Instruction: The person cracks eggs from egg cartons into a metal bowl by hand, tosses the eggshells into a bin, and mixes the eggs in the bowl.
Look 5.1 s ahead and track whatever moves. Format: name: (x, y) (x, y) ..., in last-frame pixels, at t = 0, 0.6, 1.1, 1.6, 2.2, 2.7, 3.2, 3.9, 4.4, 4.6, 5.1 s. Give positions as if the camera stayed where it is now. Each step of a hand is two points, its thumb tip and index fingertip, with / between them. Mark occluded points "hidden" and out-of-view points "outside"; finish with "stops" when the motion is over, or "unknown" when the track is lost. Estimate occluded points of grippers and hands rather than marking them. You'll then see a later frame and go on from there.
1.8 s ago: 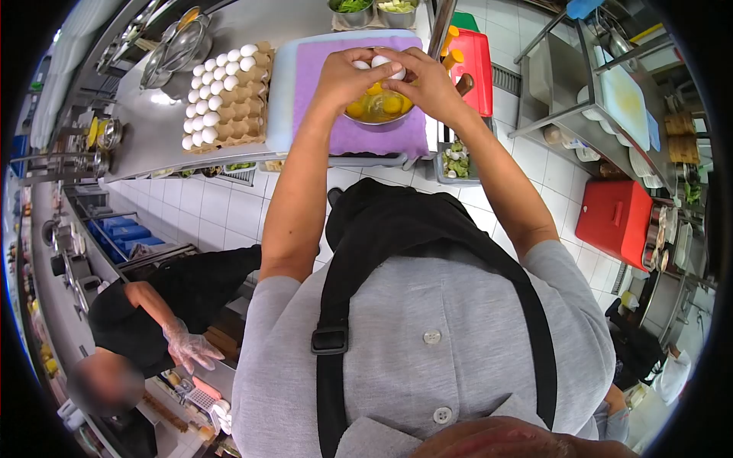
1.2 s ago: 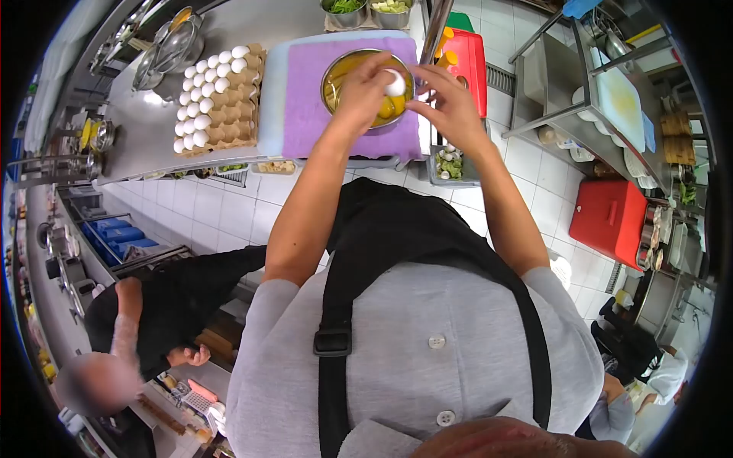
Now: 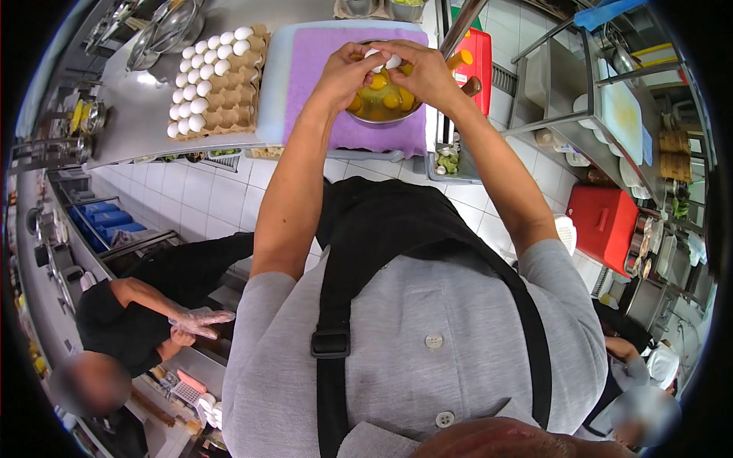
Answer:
white egg: (384, 60) (508, 91) hidden hidden hidden hidden hidden hidden hidden hidden hidden
left hand: (387, 54)/(374, 55) (377, 55)/(377, 44) (361, 57)/(363, 48) (361, 59)/(365, 52) (360, 76)/(367, 66) (307, 52)/(307, 38) (219, 98)/(207, 92) (195, 110)/(193, 112) (200, 120)/(199, 122) (196, 120)/(187, 117) (196, 124)/(182, 121)
right hand: (391, 72)/(375, 43) (493, 95)/(513, 73) (396, 86)/(399, 84) (404, 76)/(407, 74) (387, 87)/(390, 84) (479, 131)/(491, 123) (230, 107)/(222, 90) (210, 119)/(206, 107) (199, 122)/(195, 112) (194, 127)/(191, 118) (200, 112)/(189, 107)

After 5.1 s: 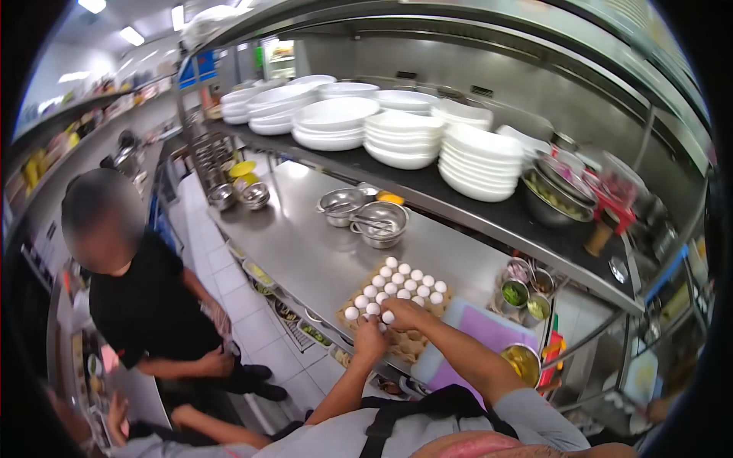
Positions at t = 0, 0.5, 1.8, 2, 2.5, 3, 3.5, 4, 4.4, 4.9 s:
white egg: (388, 316) (449, 320) (550, 374) (546, 363) (539, 366) (582, 384) hidden hidden hidden hidden
white egg: hidden (393, 321) hidden hidden (517, 361) (523, 361) (544, 373) (539, 367) (544, 367) hidden
left hand: (388, 332)/(376, 319) (380, 319)/(390, 314) (535, 360)/(528, 361) (541, 364)/(534, 362) (536, 369)/(524, 365) (532, 350)/(536, 351) (549, 373)/(547, 358) (542, 365)/(536, 360) (546, 367)/(541, 357) (509, 327)/(508, 319)
right hand: (390, 323)/(383, 311) (456, 317)/(445, 303) (541, 380)/(546, 367) (539, 372)/(545, 355) (533, 375)/(538, 357) (570, 390)/(581, 376) (546, 381)/(554, 365) (539, 377)/(544, 357) (542, 377)/(550, 357) (552, 413)/(568, 403)

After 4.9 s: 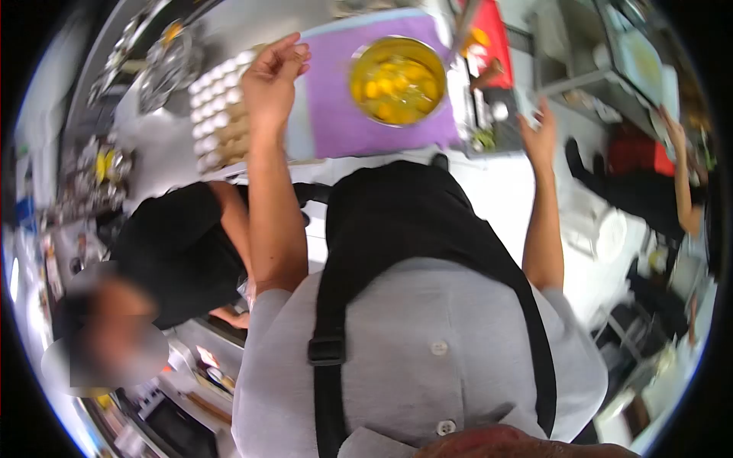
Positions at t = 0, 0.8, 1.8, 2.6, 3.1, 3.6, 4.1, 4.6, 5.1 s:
white egg: (219, 121) (218, 121) (438, 73) (408, 66) (523, 98) hidden hidden hidden hidden
white egg: (205, 163) (196, 168) (347, 96) (367, 71) (401, 72) (443, 79) (405, 70) (439, 86) hidden
left hand: (300, 49)/(299, 38) (218, 156)/(203, 159) (368, 68)/(375, 63) (408, 64)/(392, 65) (396, 53)/(406, 46) (379, 62)/(379, 57) (405, 67)/(396, 61) (402, 70)/(396, 64) (396, 73)/(386, 73)
right hand: (521, 115)/(539, 96) (220, 124)/(215, 118) (439, 87)/(432, 62) (420, 81)/(401, 51) (506, 94)/(515, 64) (445, 87)/(439, 61) (412, 85)/(403, 51) (407, 96)/(400, 62) (413, 87)/(409, 77)

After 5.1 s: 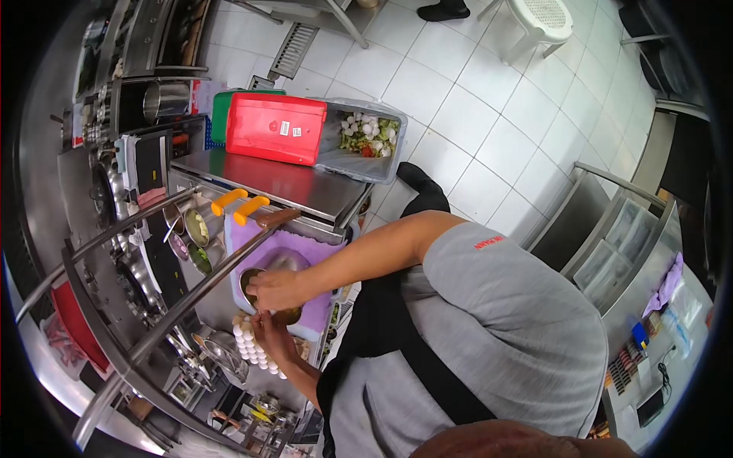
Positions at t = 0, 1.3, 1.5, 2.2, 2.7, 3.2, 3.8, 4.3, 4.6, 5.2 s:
white egg: hidden (363, 88) (363, 88) (363, 88) (377, 89) (391, 90) hidden hidden hidden hidden
white egg: (247, 335) (247, 335) (247, 335) (247, 335) (247, 335) (247, 335) (247, 335) (247, 335) (248, 337) (230, 331)
left hand: (262, 309)/(263, 306) (180, 310)/(178, 302) (174, 314)/(174, 310) (178, 389)/(177, 374) (164, 350)/(174, 349) (188, 373)/(193, 389) (215, 288)/(196, 296) (308, 369)/(299, 371) (314, 363)/(307, 366) (305, 339)/(289, 351)
right hand: (272, 305)/(265, 301) (413, 98)/(410, 96) (392, 97)/(388, 97) (388, 99)/(385, 93) (383, 97)/(373, 93) (402, 92)/(401, 90) (351, 158)/(337, 153) (286, 360)/(279, 356) (255, 343)/(243, 341) (235, 336)/(228, 337)

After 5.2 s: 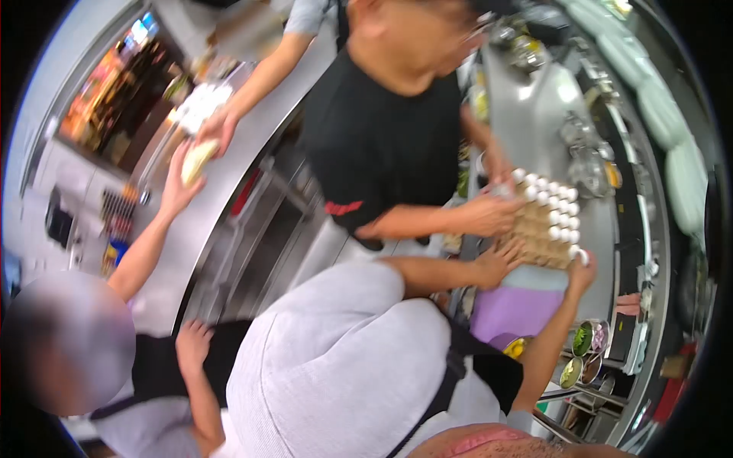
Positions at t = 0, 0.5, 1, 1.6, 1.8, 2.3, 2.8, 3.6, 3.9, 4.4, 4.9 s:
white egg: (582, 256) (564, 376) (542, 396) (535, 392) (531, 390) (532, 389) (532, 410) hidden hidden hidden hidden
left hand: (500, 281)/(522, 258) (521, 291)/(539, 277) (533, 385)/(537, 378) (527, 385)/(529, 376) (524, 385)/(526, 374) (524, 382)/(528, 372) (531, 388)/(536, 384) (532, 350)/(536, 349) (518, 328)/(521, 324) (518, 331)/(522, 329) (512, 330)/(517, 328)
right hand: (578, 254)/(586, 250) (548, 379)/(562, 370) (521, 394)/(539, 391) (519, 387)/(540, 383) (514, 384)/(536, 380) (514, 387)/(536, 381) (517, 393)/(538, 397) (519, 376)/(520, 373) (509, 359)/(509, 358) (533, 430)/(536, 421) (424, 434)/(423, 435)

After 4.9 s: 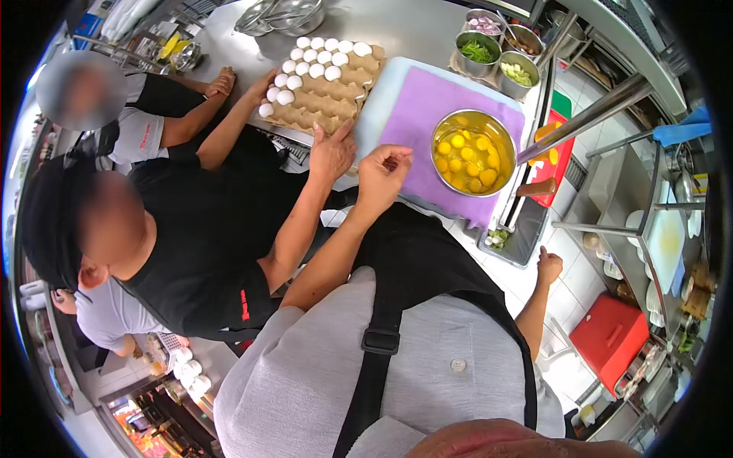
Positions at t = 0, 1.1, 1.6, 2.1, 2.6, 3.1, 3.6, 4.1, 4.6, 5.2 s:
white egg: (362, 49) (361, 50) (372, 27) (517, 176) (492, 148) (480, 153) (559, 166) hidden hidden hidden
white egg: (285, 97) (285, 97) (285, 97) (285, 97) (285, 97) (285, 97) (285, 97) (285, 97) (347, 95) (494, 123)
left hand: (409, 160)/(408, 152) (370, 237)/(371, 224) (391, 277)/(387, 264) (466, 198)/(466, 186) (494, 150)/(486, 149) (487, 153)/(473, 151) (485, 152)/(484, 144) (477, 182)/(473, 154) (397, 218)/(392, 196) (453, 171)/(453, 158)
right hand: (543, 255)/(545, 254) (359, 54)/(359, 35) (366, 33)/(368, 17) (516, 190)/(521, 168) (493, 168)/(497, 137) (493, 169)/(488, 143) (559, 187)/(567, 156) (533, 210)/(536, 189) (347, 110)/(347, 95) (491, 145)/(490, 115)

